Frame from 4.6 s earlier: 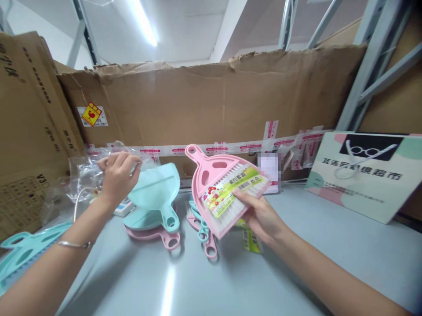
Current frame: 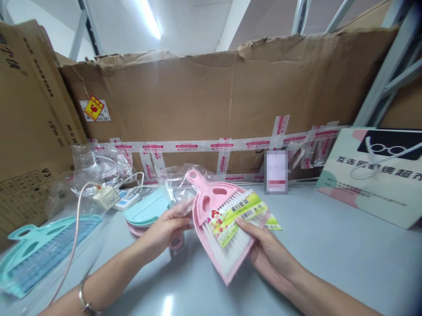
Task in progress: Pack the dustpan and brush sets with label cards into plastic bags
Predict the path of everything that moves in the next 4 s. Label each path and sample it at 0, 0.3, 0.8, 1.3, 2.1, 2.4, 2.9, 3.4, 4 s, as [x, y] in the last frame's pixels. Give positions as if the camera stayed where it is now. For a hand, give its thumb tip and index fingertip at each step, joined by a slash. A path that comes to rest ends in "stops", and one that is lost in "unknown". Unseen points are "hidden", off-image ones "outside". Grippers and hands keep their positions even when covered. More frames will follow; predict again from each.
pink dustpan and brush set with label: [226, 221] [230, 217] [229, 221] [227, 230] [220, 224] [217, 225] [224, 238] [212, 224] [216, 205]
clear plastic bag: [181, 189] [180, 186] [182, 187] [176, 184] [194, 190] [200, 194] [213, 211] [212, 218] [215, 208]
left hand: [197, 222]/[202, 202] [184, 203]/[197, 203] [177, 194]/[192, 202] [164, 188]/[170, 190] [211, 233]/[190, 199] [207, 234]/[192, 200] [205, 237]/[204, 209] [195, 214]/[191, 209] [198, 216]/[194, 203]
right hand: [237, 218]/[233, 207] [238, 218]/[236, 204] [236, 222]/[233, 207] [235, 221]/[232, 208] [228, 223]/[227, 213] [240, 209]/[237, 203] [238, 218]/[235, 205] [240, 234]/[225, 210] [236, 221]/[229, 204]

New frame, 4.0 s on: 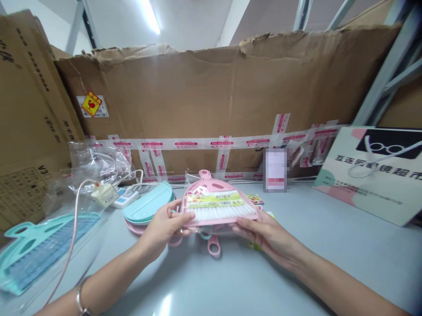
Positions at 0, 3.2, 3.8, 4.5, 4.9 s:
pink dustpan and brush set with label: [215, 203] [353, 239] stops
clear plastic bag: [214, 205] [356, 246] stops
teal dustpan: [148, 203] [148, 203] [146, 202] [155, 197] [142, 196]
teal brush with blue bristles: hidden [209, 203] [208, 200] [231, 193] [294, 190]
left hand: [197, 213]/[192, 201] [142, 180]/[144, 172] [179, 224]/[193, 209] [156, 208]/[165, 208] [97, 183]/[104, 193]

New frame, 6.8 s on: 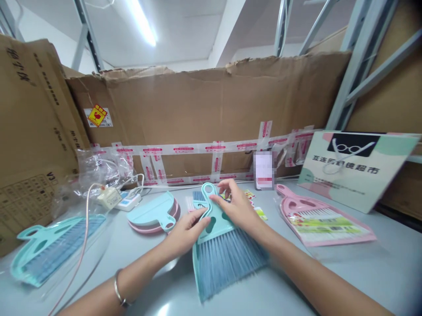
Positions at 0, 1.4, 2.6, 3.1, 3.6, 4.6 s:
teal dustpan: [223, 246] [217, 236] [212, 212] [215, 206] [216, 207] [238, 203]
teal brush with blue bristles: [224, 241] [216, 232] [212, 208] [215, 204] [218, 205] [238, 201]
green and yellow label card: [260, 214] [248, 208] [212, 209] [215, 203] [218, 204] [236, 197]
clear plastic bag: [105, 169] [105, 169] [105, 169] [105, 169] [122, 181] [157, 207]
left hand: [213, 217]/[219, 217] [200, 203]/[204, 213] [205, 210]/[190, 192] [156, 171]/[154, 167] unknown
right hand: [213, 196]/[216, 191] [252, 202]/[258, 200] [228, 194]/[244, 178] [221, 196]/[219, 187] [223, 195]/[220, 186] [238, 188]/[232, 184]

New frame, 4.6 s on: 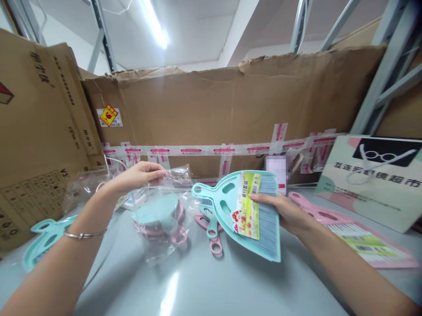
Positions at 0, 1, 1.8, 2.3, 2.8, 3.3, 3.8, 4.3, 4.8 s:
teal dustpan: [247, 211] [238, 216] [224, 232] [221, 227] [227, 217] [211, 218] [215, 224] [208, 211] [210, 196]
teal brush with blue bristles: [247, 209] [238, 213] [225, 229] [221, 224] [226, 214] [212, 215] [215, 222] [208, 210] [210, 194]
green and yellow label card: [247, 205] [236, 210] [225, 225] [223, 222] [229, 215] [215, 217] [217, 224] [206, 209] [211, 194]
clear plastic bag: [162, 211] [174, 199] [189, 195] [201, 204] [216, 200] [208, 201] [212, 210] [207, 205] [210, 199]
left hand: [168, 175]/[163, 182] [186, 205]/[187, 201] [182, 214]/[186, 217] [197, 233]/[203, 233] [183, 209]/[165, 184] [202, 218]/[192, 201] [202, 220]/[197, 203] [195, 216]/[194, 199] [192, 205]/[191, 206]
right hand: [249, 195]/[242, 190] [239, 201]/[234, 195] [229, 211]/[225, 205] [225, 214]/[224, 208] [233, 210]/[235, 203] [230, 203]/[229, 205] [226, 209]/[224, 205] [229, 217]/[222, 207] [227, 209]/[224, 204]

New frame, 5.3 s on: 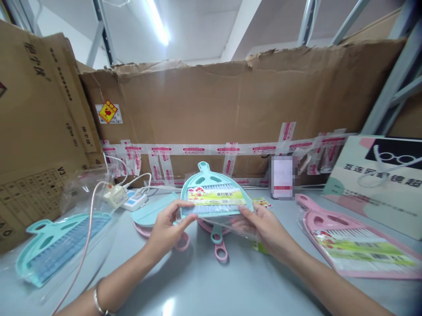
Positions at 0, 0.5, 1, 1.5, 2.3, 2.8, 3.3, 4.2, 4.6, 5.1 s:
teal dustpan: [213, 195] [211, 198] [212, 198] [317, 190] [329, 225] stops
teal brush with blue bristles: [213, 192] [211, 194] [212, 195] [315, 187] [327, 222] stops
green and yellow label card: [215, 197] [212, 205] [213, 207] [323, 196] [333, 231] stops
clear plastic bag: [213, 200] [211, 200] [212, 200] [318, 193] [331, 227] stops
teal dustpan: [153, 211] [153, 211] [153, 211] [153, 211] [150, 214] [163, 208] [157, 190] [168, 255] [190, 283] [200, 264]
teal brush with blue bristles: [216, 232] [216, 232] [216, 232] [216, 232] [216, 232] [215, 213] [218, 216] [238, 193] [215, 245] [251, 246]
left hand: [196, 215]/[193, 208] [186, 209]/[185, 199] [187, 213]/[183, 200] [187, 210]/[184, 198] [187, 229]/[185, 223] [161, 212]/[165, 218] [156, 194]/[154, 186] [163, 183]/[172, 181] [189, 204]/[189, 218] [185, 201]/[188, 211]
right hand: [238, 207]/[233, 205] [238, 208]/[244, 189] [235, 212]/[236, 201] [337, 185]/[339, 186] [324, 191]/[339, 186] [232, 216]/[224, 211] [229, 218]/[219, 207] [250, 189]/[246, 186] [224, 222]/[224, 225] [230, 204]/[230, 215]

